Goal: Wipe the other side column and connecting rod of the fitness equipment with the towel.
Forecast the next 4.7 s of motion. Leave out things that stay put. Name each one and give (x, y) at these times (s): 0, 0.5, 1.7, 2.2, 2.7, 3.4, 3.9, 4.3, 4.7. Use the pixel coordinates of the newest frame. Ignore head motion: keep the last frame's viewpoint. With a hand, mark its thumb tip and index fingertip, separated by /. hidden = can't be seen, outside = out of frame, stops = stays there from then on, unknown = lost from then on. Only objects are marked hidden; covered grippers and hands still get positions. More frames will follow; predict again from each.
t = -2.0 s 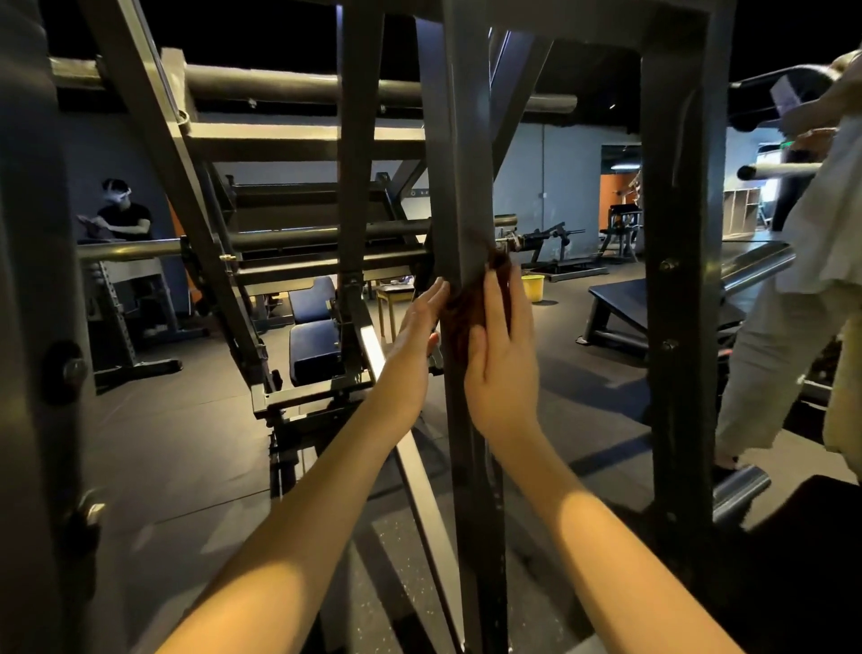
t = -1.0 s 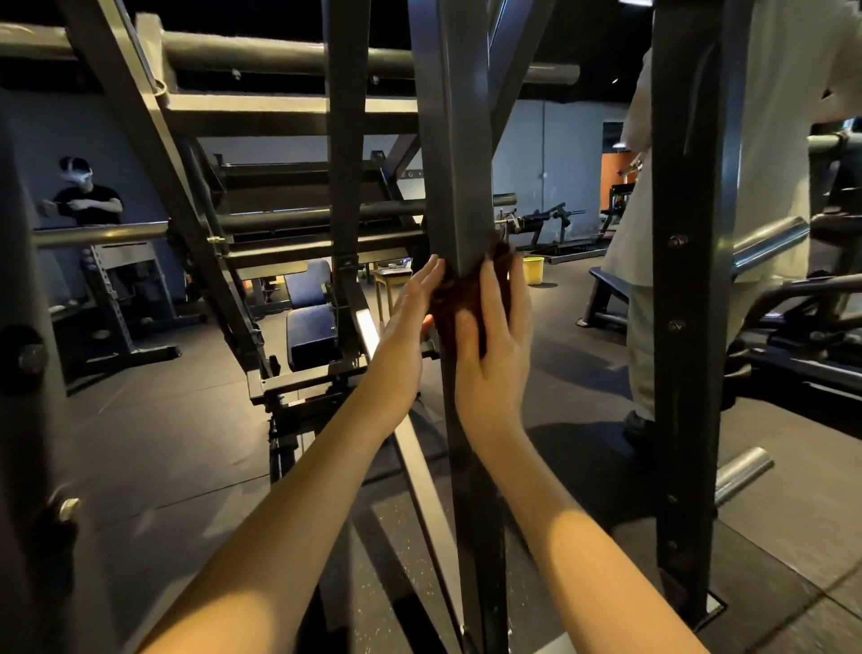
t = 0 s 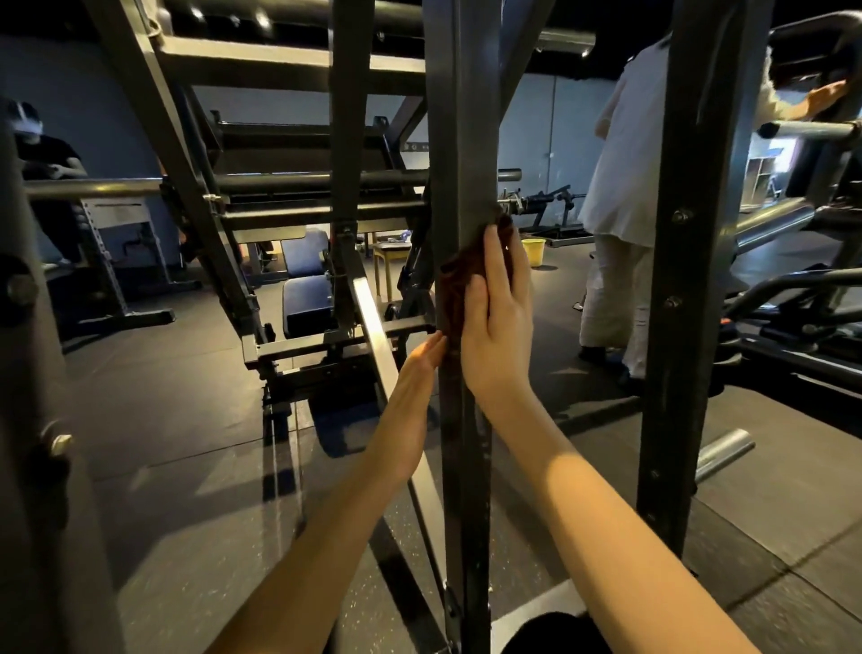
reddish-brown towel: (470, 276) (472, 322) (472, 395) (474, 414) (465, 436) (472, 359) (474, 360) (475, 392) (478, 468)
left hand: (425, 367)/(451, 341) (434, 359)/(459, 342) (436, 374)/(453, 341) (441, 368)/(453, 339) (438, 381)/(446, 350) (433, 373)/(447, 342) (435, 378)/(445, 340) (432, 373)/(446, 340) (441, 386)/(449, 355)
right hand: (478, 278)/(496, 227) (477, 333)/(494, 279) (479, 397)/(503, 352) (476, 417)/(498, 373) (468, 430)/(481, 387) (477, 363)/(495, 331) (489, 362)/(495, 341) (484, 396)/(487, 380) (479, 462)/(484, 451)

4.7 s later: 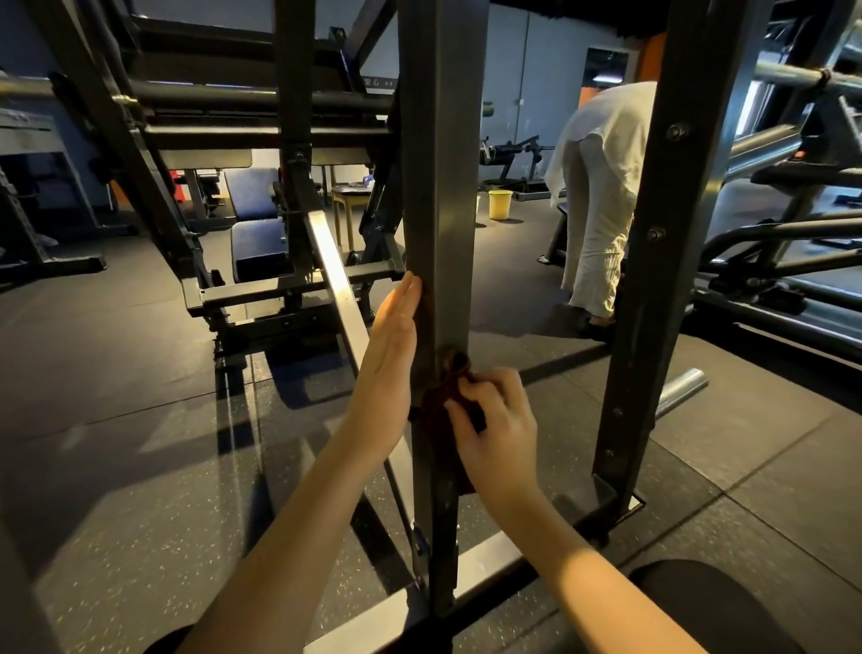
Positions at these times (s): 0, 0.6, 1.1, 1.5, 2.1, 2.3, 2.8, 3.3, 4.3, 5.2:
reddish-brown towel: (451, 405) (445, 343) (441, 365) (428, 378) (450, 421) (451, 450) (446, 457) (448, 483) (447, 477) (454, 549)
left hand: (412, 311)/(420, 280) (411, 345)/(422, 314) (410, 367)/(423, 336) (400, 393)/(428, 369) (403, 396)/(425, 369) (407, 394)/(424, 365) (400, 435)/(413, 415) (414, 457)/(437, 450) (418, 462)/(438, 452) (415, 464)/(421, 441)
right hand: (452, 398)/(457, 386) (457, 348)/(463, 330) (455, 375)/(460, 354) (435, 387)/(441, 371) (458, 428)/(460, 409) (454, 457)/(455, 440) (452, 460)/(455, 451) (453, 488)/(456, 483) (455, 484)/(458, 476) (456, 563)/(455, 560)

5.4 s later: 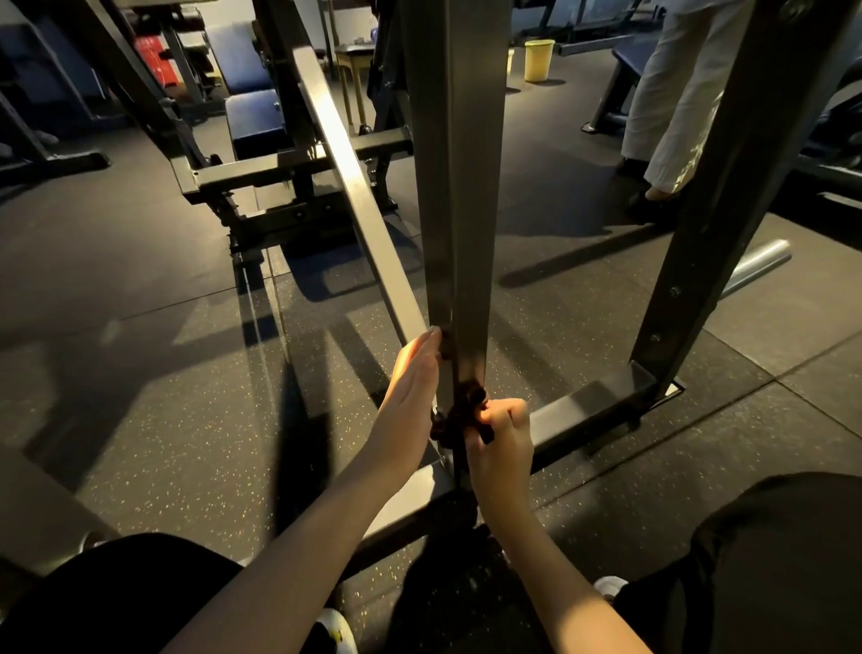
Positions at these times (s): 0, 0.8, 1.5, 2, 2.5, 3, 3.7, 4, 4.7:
reddish-brown towel: (462, 417) (471, 395) (481, 402) (490, 395) (467, 309) (474, 109) outside outside outside
left hand: (434, 346)/(446, 322) (436, 343)/(446, 323) (433, 338)/(445, 322) (448, 331)/(454, 325) (456, 312)/(484, 307) (567, 112)/outside outside outside outside
right hand: (464, 425)/(474, 420) (487, 396)/(485, 393) (487, 408)/(487, 403) (494, 412)/(484, 408) (483, 325)/(460, 328) (523, 104)/(432, 176) outside outside outside

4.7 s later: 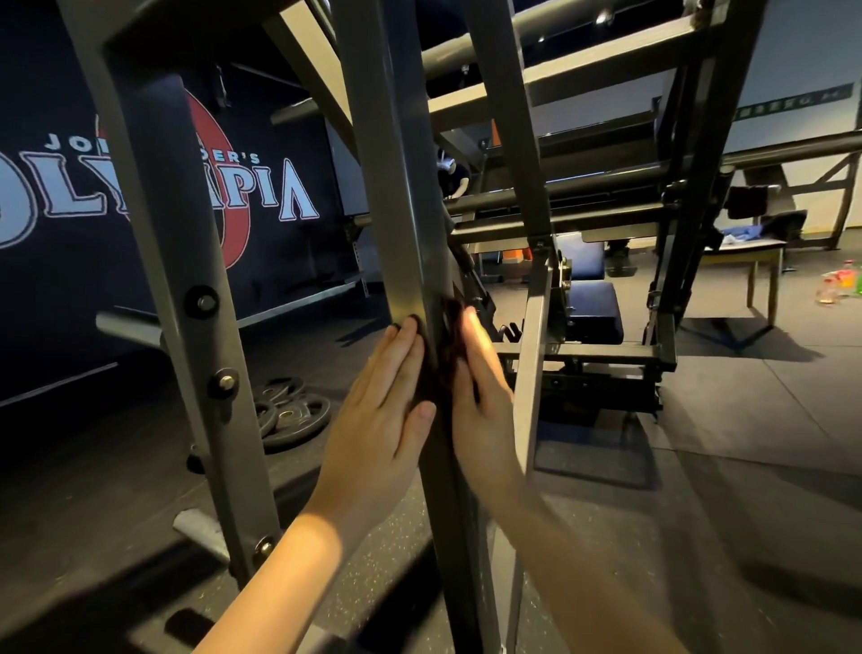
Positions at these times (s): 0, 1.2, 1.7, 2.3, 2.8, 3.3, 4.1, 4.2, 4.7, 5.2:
reddish-brown towel: (454, 340) (447, 285) (454, 287) (464, 379) (470, 423) (473, 446) (464, 414) (472, 446) (476, 496) (478, 537)
left hand: (429, 398)/(420, 331) (427, 410)/(416, 334) (427, 411)/(414, 335) (425, 412)/(413, 334) (426, 410)/(414, 336) (426, 410)/(412, 335) (449, 530)/(427, 440) stops
right hand: (455, 363)/(448, 320) (452, 310)/(443, 272) (455, 309)/(444, 288) (462, 410)/(458, 376) (454, 435)/(455, 414) (464, 474)/(466, 455) (464, 437)/(465, 399) (472, 469)/(463, 439) (480, 501)/(472, 482) (481, 542)/(472, 524)

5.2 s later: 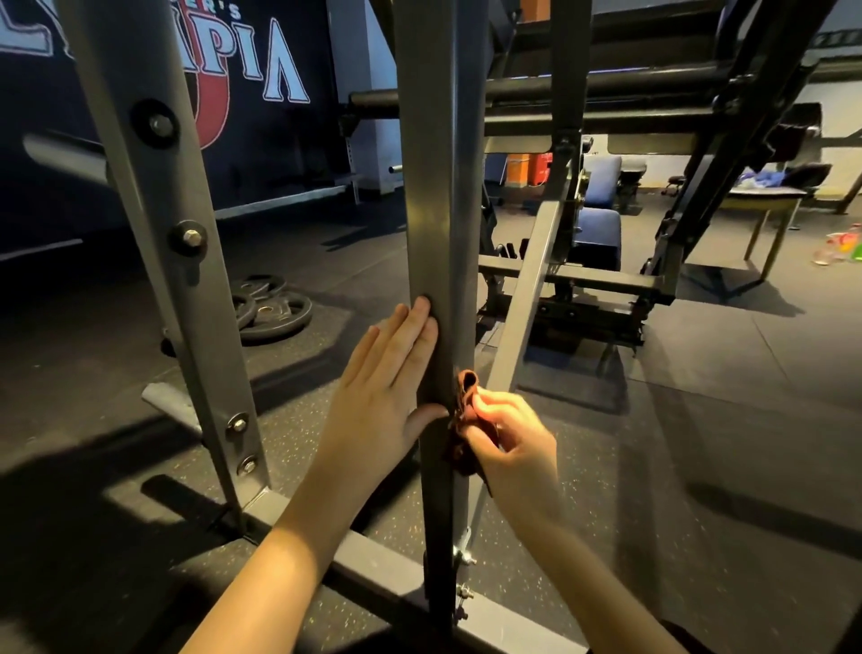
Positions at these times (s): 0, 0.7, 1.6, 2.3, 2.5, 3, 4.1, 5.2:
reddish-brown towel: (467, 423) (471, 372) (451, 372) (468, 424) (468, 436) (467, 476) (466, 390) (465, 437)
left hand: (436, 410)/(428, 312) (435, 409)/(430, 314) (434, 406)/(433, 316) (433, 410)/(431, 314) (436, 409)/(430, 314) (436, 411)/(429, 315) (431, 407)/(425, 312) (431, 483)/(427, 435)
right hand: (469, 429)/(464, 410) (477, 375)/(470, 356) (468, 378)/(459, 356) (467, 426)/(458, 404) (471, 441)/(464, 425) (471, 472)/(464, 461) (465, 404)/(467, 380) (464, 441)/(471, 416)

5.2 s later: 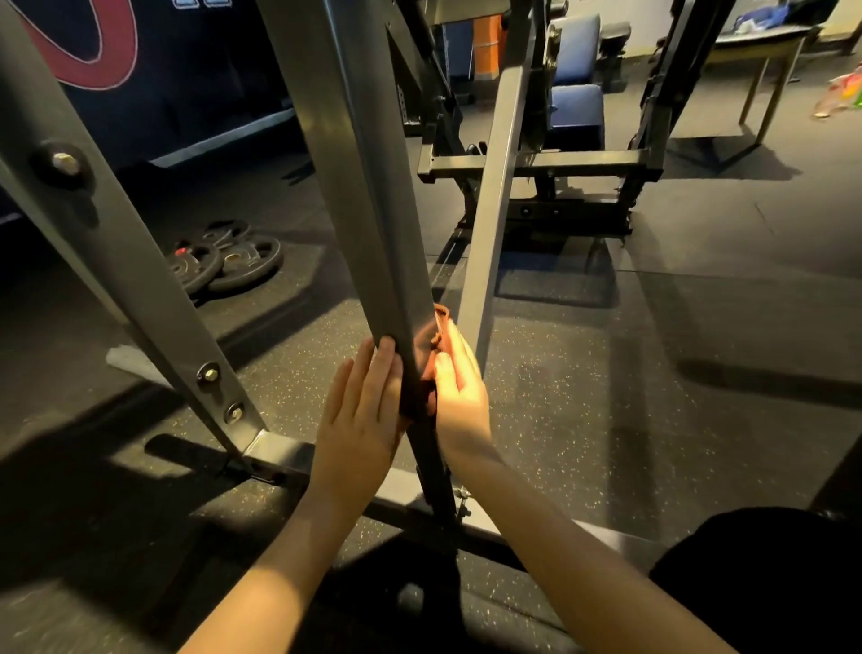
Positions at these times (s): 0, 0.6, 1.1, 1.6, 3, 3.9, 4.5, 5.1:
reddish-brown towel: (436, 348) (447, 407) (452, 414) (455, 423) (447, 432) (508, 493) (531, 538) (533, 527)
left hand: (406, 400)/(391, 352) (408, 404)/(393, 353) (407, 401)/(389, 348) (407, 398)/(389, 349) (404, 399)/(391, 347) (449, 521)/(469, 486) (485, 546)/(492, 503) (492, 536)/(493, 496)
right hand: (434, 352)/(441, 326) (450, 395)/(452, 366) (457, 406)/(458, 382) (457, 422)/(460, 400) (449, 420)/(455, 394) (499, 497)/(505, 494) (516, 559)/(519, 520) (522, 526)/(524, 495)

